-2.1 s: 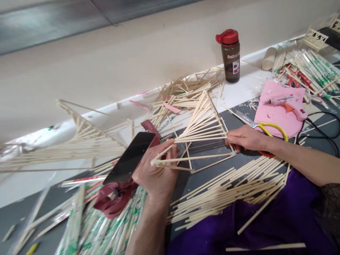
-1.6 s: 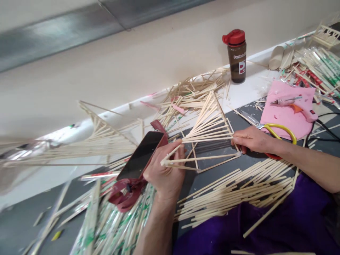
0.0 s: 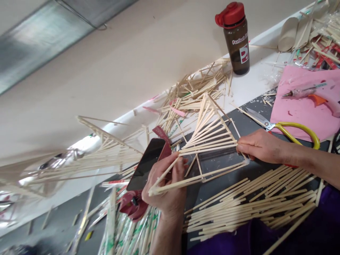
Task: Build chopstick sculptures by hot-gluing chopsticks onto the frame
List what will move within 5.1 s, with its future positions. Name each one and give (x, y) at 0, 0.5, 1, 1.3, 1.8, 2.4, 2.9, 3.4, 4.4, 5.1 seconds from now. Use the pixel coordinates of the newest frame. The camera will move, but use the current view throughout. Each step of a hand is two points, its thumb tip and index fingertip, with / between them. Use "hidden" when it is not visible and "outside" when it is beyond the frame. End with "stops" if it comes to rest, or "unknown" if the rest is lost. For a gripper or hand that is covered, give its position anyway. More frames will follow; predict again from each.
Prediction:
fan-shaped chopstick sculpture: (205, 142) (206, 142) (206, 141) (208, 141) (207, 139) (208, 141) (208, 143) (208, 142) (207, 151) (211, 143)
right hand: (237, 148)/(246, 159) (237, 147)/(245, 159) (238, 147)/(246, 158) (238, 147)/(243, 158) (238, 147)/(243, 156) (238, 149)/(243, 157) (237, 155)/(242, 162) (237, 155)/(240, 162) (236, 168)/(240, 176) (236, 158)/(235, 162)

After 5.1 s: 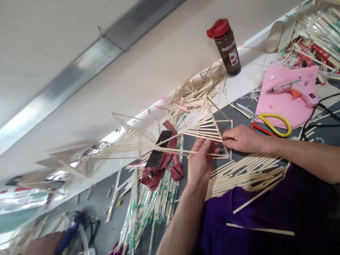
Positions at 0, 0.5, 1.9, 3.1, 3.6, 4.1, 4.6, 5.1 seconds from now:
left hand: (212, 139)/(210, 138) (213, 139)/(210, 134) (215, 140)/(212, 137) (216, 139)/(214, 136) (216, 139)/(214, 137) (216, 139)/(214, 137) (216, 139)/(214, 137) (195, 175)/(195, 169)
right hand: (223, 143)/(223, 147) (224, 143)/(223, 146) (223, 143)/(224, 146) (223, 142)/(229, 148) (223, 142)/(230, 147) (223, 141)/(230, 147) (221, 143)/(229, 147) (222, 142)/(227, 148)

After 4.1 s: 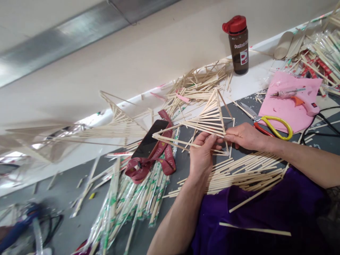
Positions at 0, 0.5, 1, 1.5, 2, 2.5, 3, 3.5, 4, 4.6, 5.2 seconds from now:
left hand: (219, 134)/(215, 133) (219, 135)/(215, 132) (192, 170)/(191, 164) (175, 134)/(171, 122) (180, 129)/(176, 122) (180, 126)/(177, 122) stops

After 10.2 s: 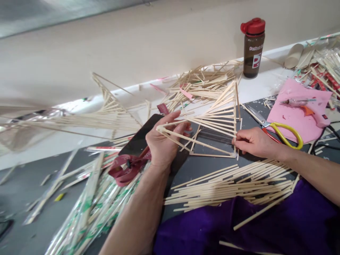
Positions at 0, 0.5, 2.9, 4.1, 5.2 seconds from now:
fan-shaped chopstick sculpture: (215, 120) (215, 116) (210, 127) stops
bare wooden chopstick: hidden hidden (205, 183) (244, 162) hidden
left hand: (187, 123)/(180, 114) (192, 144)/(195, 141) (197, 201)/(200, 193) (188, 220)/(195, 205) (195, 216)/(196, 215)
right hand: (235, 143)/(239, 150) (242, 130)/(240, 133) (245, 130)/(242, 132) (263, 170)/(265, 171) (282, 168)/(278, 167)

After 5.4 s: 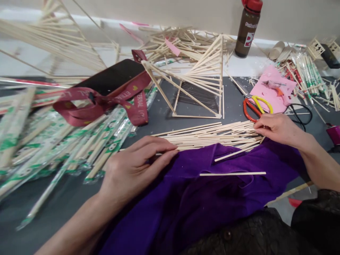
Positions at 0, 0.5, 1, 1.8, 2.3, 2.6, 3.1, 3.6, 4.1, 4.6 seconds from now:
bare wooden chopstick: hidden hidden hidden hidden hidden (182, 139) (172, 136) (182, 132) (178, 130) (177, 128)
left hand: (175, 152)/(175, 150) (186, 166)/(189, 161) (192, 175)/(194, 172) (193, 172)/(194, 170) (158, 154)/(137, 131) (146, 148)/(147, 139) (135, 138)/(128, 134) (144, 134)/(141, 136) (136, 127)/(146, 131) (140, 136)/(142, 135)
right hand: (257, 129)/(255, 132) (234, 131)/(234, 135) (216, 123)/(218, 126) (220, 126)/(219, 130) (217, 127)/(219, 128) (213, 137)/(213, 136) (210, 135)/(210, 138) (215, 129)/(218, 135) (209, 131)/(214, 138) (206, 134)/(216, 142)

